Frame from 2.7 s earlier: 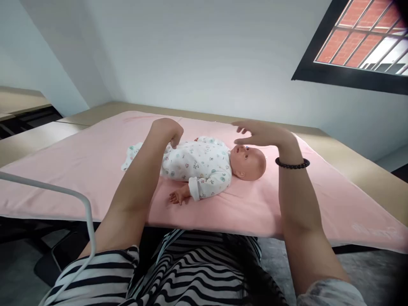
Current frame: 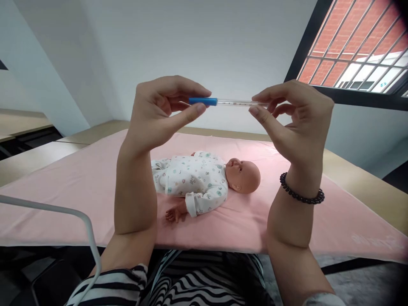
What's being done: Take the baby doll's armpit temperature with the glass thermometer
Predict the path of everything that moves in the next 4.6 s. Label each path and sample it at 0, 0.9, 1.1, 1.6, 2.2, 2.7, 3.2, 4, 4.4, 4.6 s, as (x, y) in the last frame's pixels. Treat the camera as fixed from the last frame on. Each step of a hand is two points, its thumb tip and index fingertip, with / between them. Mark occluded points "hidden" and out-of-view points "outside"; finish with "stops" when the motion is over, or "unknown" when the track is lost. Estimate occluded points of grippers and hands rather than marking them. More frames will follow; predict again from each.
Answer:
glass thermometer with blue end: (231, 103) (221, 124) (221, 122) (282, 111) (248, 108) (305, 84) (235, 130) (236, 116) (279, 83) (228, 128)
left hand: (205, 109)/(209, 94) (213, 123)/(213, 121) (213, 122)/(209, 121) (114, 55)/(128, 76) (121, 63)/(124, 84) (118, 64)/(123, 86) (126, 64)/(132, 88) (133, 72)/(137, 88) (137, 71)/(139, 89) (144, 76)/(146, 92)
right hand: (254, 109)/(255, 106) (220, 132)/(223, 131) (231, 130)/(232, 130) (240, 113)/(241, 111) (266, 110)/(266, 111) (238, 115)/(241, 106) (239, 122)/(244, 121) (249, 114)/(254, 115) (243, 112)/(243, 110) (236, 121)/(242, 120)

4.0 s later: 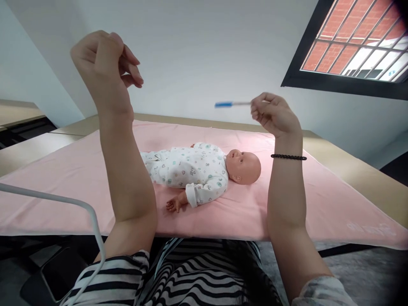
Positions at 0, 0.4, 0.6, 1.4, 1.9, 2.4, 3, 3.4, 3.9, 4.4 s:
glass thermometer with blue end: (239, 104) (287, 65) (230, 117) (229, 113) (224, 97) (222, 105) (246, 150) stops
left hand: (125, 47)/(130, 67) (129, 47)/(132, 69) (138, 54)/(140, 73) (175, 80)/(174, 89) (206, 103)/(212, 98) (206, 106)/(211, 99) (217, 159)/(218, 156) (219, 160)/(216, 158) (217, 156)/(216, 155) (214, 154)/(217, 154)
right hand: (253, 101)/(258, 103) (246, 99)/(246, 97) (239, 109)/(245, 108) (241, 110)/(248, 110) (243, 92)/(250, 98) (236, 112)/(237, 108) (255, 151)/(254, 150) (254, 155)/(254, 154) (228, 150)/(223, 147) (225, 158)/(231, 150)

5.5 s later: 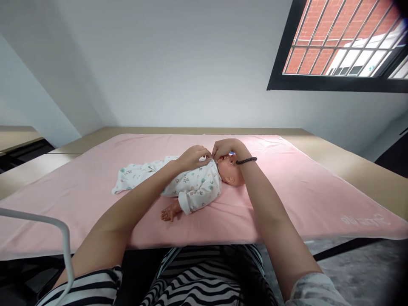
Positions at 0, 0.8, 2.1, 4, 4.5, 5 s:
left hand: (210, 160)/(210, 160) (210, 162)/(209, 166) (189, 161)/(192, 165) (192, 163)/(191, 168) (185, 165)/(184, 164) (180, 170)/(180, 166)
right hand: (218, 162)/(218, 162) (215, 160)/(218, 159) (217, 180)/(216, 175) (202, 163)/(205, 162) (201, 166)/(205, 163) (204, 166)/(205, 165)

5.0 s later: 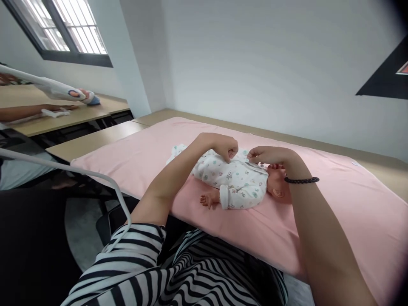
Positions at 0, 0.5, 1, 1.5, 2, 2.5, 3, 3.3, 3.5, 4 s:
left hand: (226, 162)/(227, 158) (227, 160)/(230, 158) (228, 160)/(231, 162) (229, 162)/(232, 162) (227, 160)/(232, 158) (227, 158)/(228, 157) (224, 161)/(226, 158) (220, 160)/(225, 157) (221, 160)/(225, 157) (217, 158)/(221, 155)

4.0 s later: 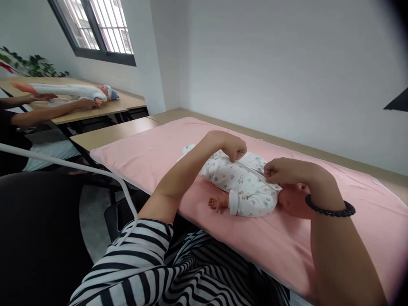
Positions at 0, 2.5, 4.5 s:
left hand: (230, 161)/(234, 159) (233, 155)/(243, 143) (261, 165)/(253, 169)
right hand: (274, 184)/(277, 180) (287, 158)/(286, 147) unknown

